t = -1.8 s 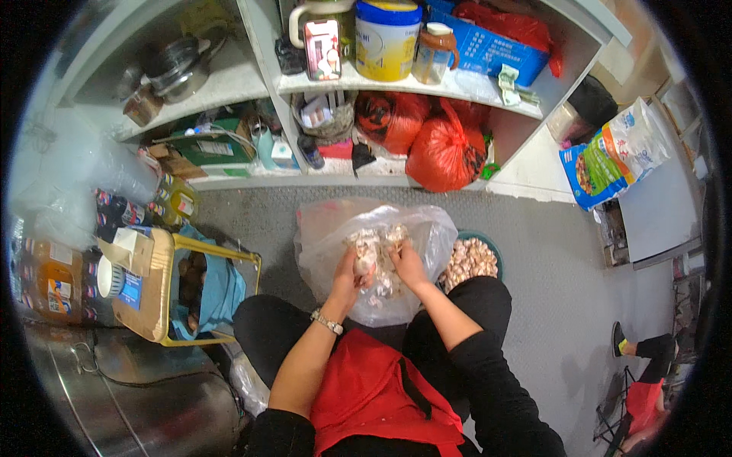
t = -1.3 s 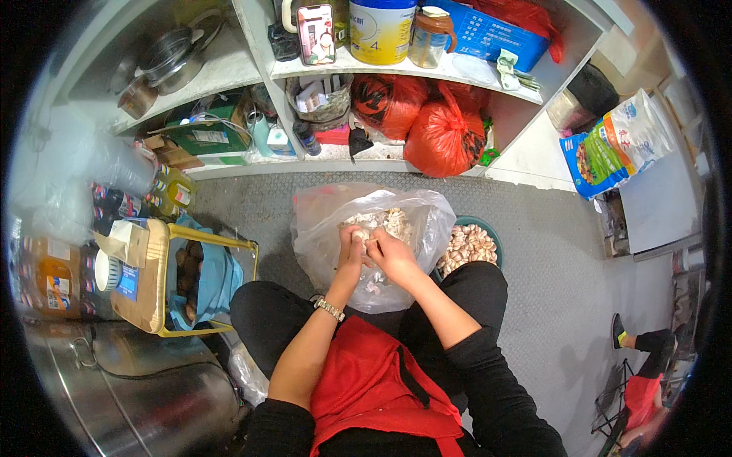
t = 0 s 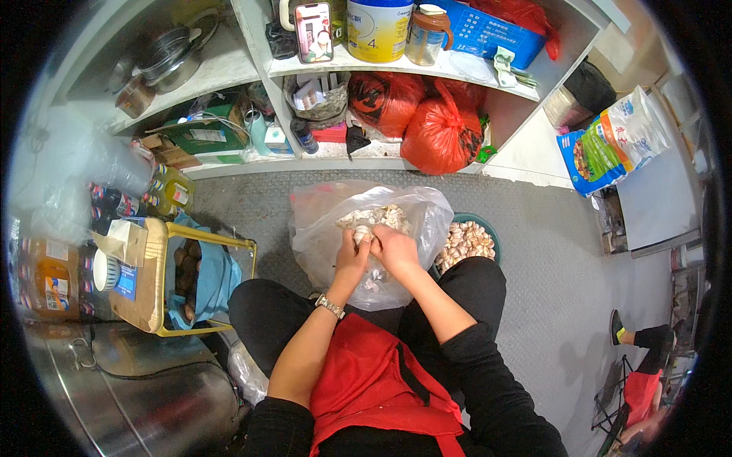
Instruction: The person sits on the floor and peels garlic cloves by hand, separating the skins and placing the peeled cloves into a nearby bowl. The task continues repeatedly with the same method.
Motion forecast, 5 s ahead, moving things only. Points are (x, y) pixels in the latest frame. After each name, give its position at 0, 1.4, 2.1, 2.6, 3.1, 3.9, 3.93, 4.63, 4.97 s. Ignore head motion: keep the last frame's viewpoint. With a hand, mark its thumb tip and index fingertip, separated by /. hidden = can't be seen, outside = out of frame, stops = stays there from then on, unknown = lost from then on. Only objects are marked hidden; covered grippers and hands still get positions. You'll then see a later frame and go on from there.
garlic bulb: (363, 235) (361, 246) (369, 237) (381, 251) (364, 243) (366, 243) (363, 242) (370, 234) (375, 233)
left hand: (367, 236)/(360, 237) (357, 233)/(364, 245) (360, 223)/(369, 239) (365, 229)/(383, 247) (347, 225)/(365, 246) (349, 225)/(367, 247) (346, 223)/(366, 245) (370, 231)/(368, 233) (361, 224)/(373, 230)
right hand: (374, 240)/(379, 238) (397, 234)/(402, 229) (369, 234)/(370, 249) (388, 241)/(381, 250) (387, 239)/(384, 215) (391, 241)/(388, 249) (394, 238)/(391, 245) (386, 232)/(391, 228) (399, 227)/(402, 221)

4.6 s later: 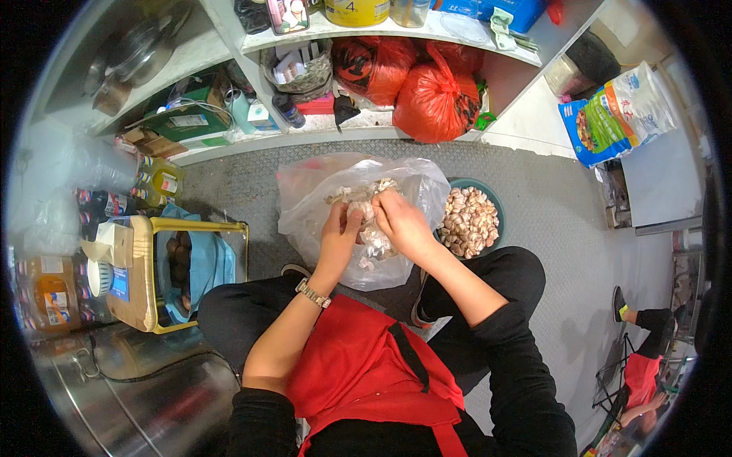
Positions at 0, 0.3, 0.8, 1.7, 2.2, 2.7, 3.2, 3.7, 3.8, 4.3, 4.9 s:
right hand: (375, 210)/(381, 205) (392, 202)/(394, 196) (361, 224)/(374, 219) (370, 220)/(376, 209) (385, 207)/(391, 200) (373, 221)/(383, 216) (373, 220)/(379, 219) (392, 204)/(395, 198) (386, 204)/(388, 195) (374, 214)/(381, 207) (395, 205)/(399, 199)

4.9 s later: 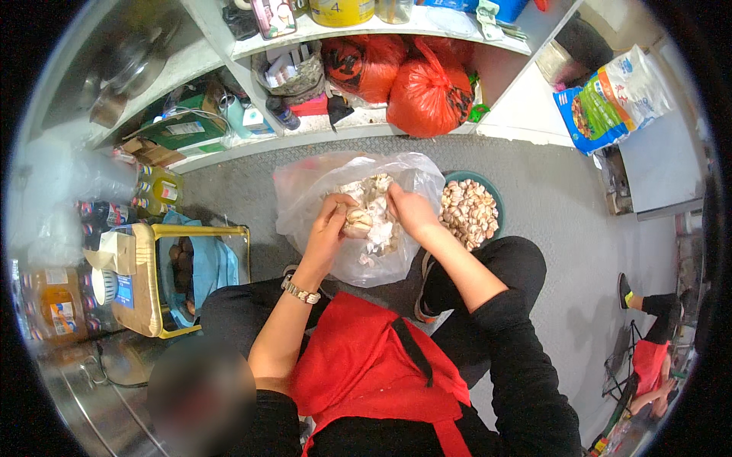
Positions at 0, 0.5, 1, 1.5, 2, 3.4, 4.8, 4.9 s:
left hand: (342, 206)/(351, 202) (358, 212)/(362, 204) (336, 205)/(338, 205) (362, 212)/(354, 206) (364, 218)/(354, 213) (355, 208)/(355, 200) (344, 208)/(354, 208) (347, 208)/(353, 207)
right hand: (391, 200)/(395, 194) (374, 196)/(372, 196) (372, 215)/(377, 205) (366, 217)/(374, 216) (371, 223)/(379, 217) (373, 215)/(384, 211) (370, 218)/(374, 214) (369, 219)/(377, 214)

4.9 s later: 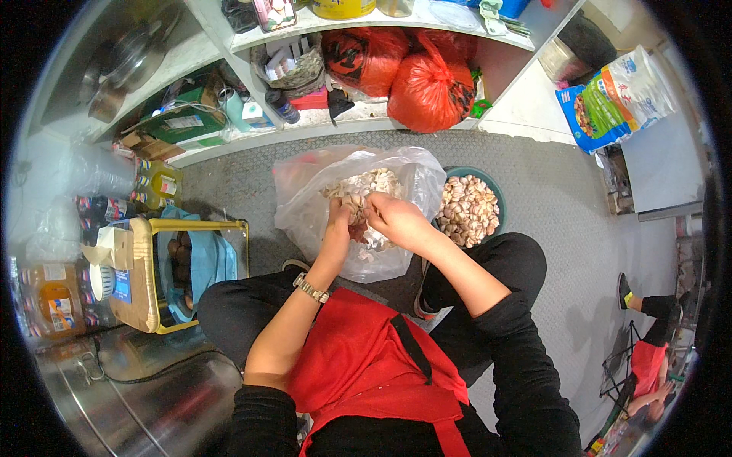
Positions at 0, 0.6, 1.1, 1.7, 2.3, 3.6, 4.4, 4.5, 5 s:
garlic bulb: (356, 209) (351, 216) (350, 218) (359, 217) (360, 218) (366, 211) (366, 196) (363, 195) (360, 201)
left hand: (346, 203)/(352, 202) (341, 201)/(358, 208) (339, 195)/(358, 216) (342, 200)/(360, 210) (352, 202)/(357, 210) (363, 207)/(365, 204) (355, 202)/(362, 196) (353, 200)/(360, 192) (361, 208)/(355, 194)
right hand: (369, 214)/(376, 209) (377, 208)/(381, 204) (369, 204)/(368, 195) (377, 202)/(387, 191) (362, 207)/(360, 221) (372, 200)/(361, 209) (392, 180)/(371, 188) (388, 183)/(371, 190) (382, 206)/(377, 193)

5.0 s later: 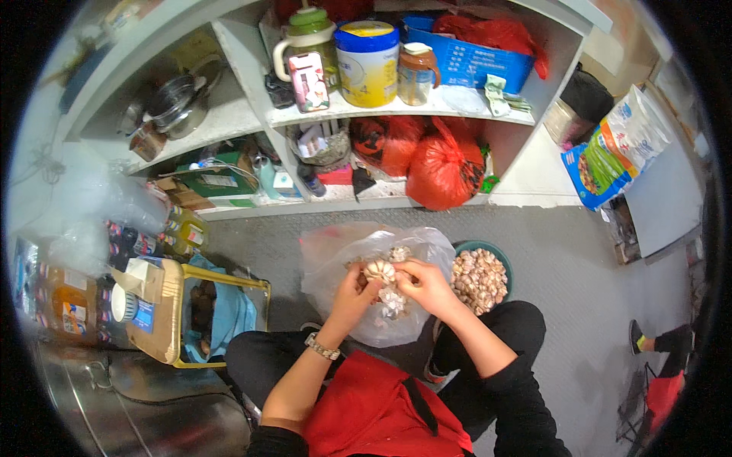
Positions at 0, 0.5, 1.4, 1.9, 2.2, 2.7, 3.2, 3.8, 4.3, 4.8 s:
garlic bulb: (380, 273) (384, 283) (381, 283) (378, 277) (383, 276) (382, 282) (381, 290) (384, 287) (385, 284) (389, 290)
left hand: (380, 280)/(375, 267) (375, 282)/(384, 278) (379, 288)/(384, 275) (365, 272)/(383, 284) (374, 273)/(382, 279) (372, 274)/(376, 272) (364, 283)/(373, 281) (387, 290)/(381, 272) (385, 284)/(386, 285) (396, 290)/(398, 283)
right hand: (398, 278)/(394, 267) (398, 276)/(401, 275) (396, 277)/(401, 271) (400, 275)/(407, 272) (392, 271)/(387, 265) (381, 282)/(381, 271) (383, 288)/(384, 276) (398, 263)/(393, 271) (386, 278)/(389, 276) (411, 273)/(398, 283)

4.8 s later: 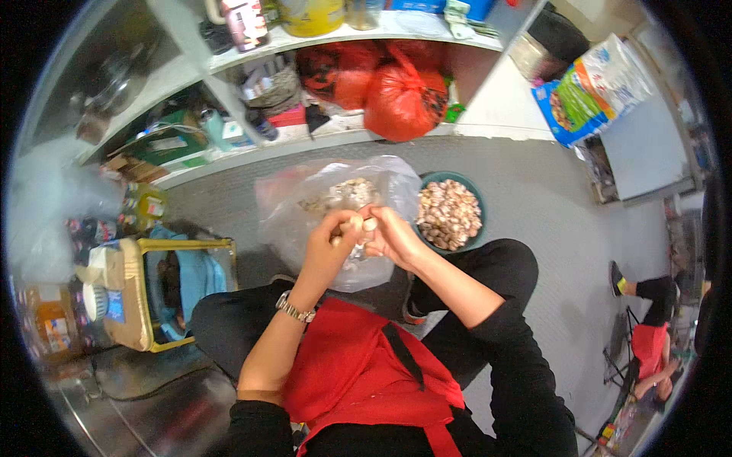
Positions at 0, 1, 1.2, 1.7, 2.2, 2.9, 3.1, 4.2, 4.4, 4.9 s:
garlic bulb: (349, 228) (341, 231) (334, 221) (335, 223) (330, 219) (337, 219) (339, 222) (384, 244) (431, 235) hidden
left hand: (357, 227)/(358, 219) (335, 218)/(344, 208) (331, 213)/(342, 202) (345, 227)/(336, 216) (332, 223)/(333, 207) (348, 227)/(335, 208) (349, 230)/(337, 210) (379, 250)/(383, 220) (374, 241)/(379, 220) (229, 315)/(234, 303)
right hand: (372, 207)/(359, 220) (426, 200)/(415, 202) (348, 219)/(342, 221) (348, 206)/(345, 213) (372, 191)/(360, 199) (354, 207)/(354, 206) (352, 207)/(350, 207) (389, 217)/(373, 238) (441, 216)/(424, 226) (487, 219)/(476, 216)

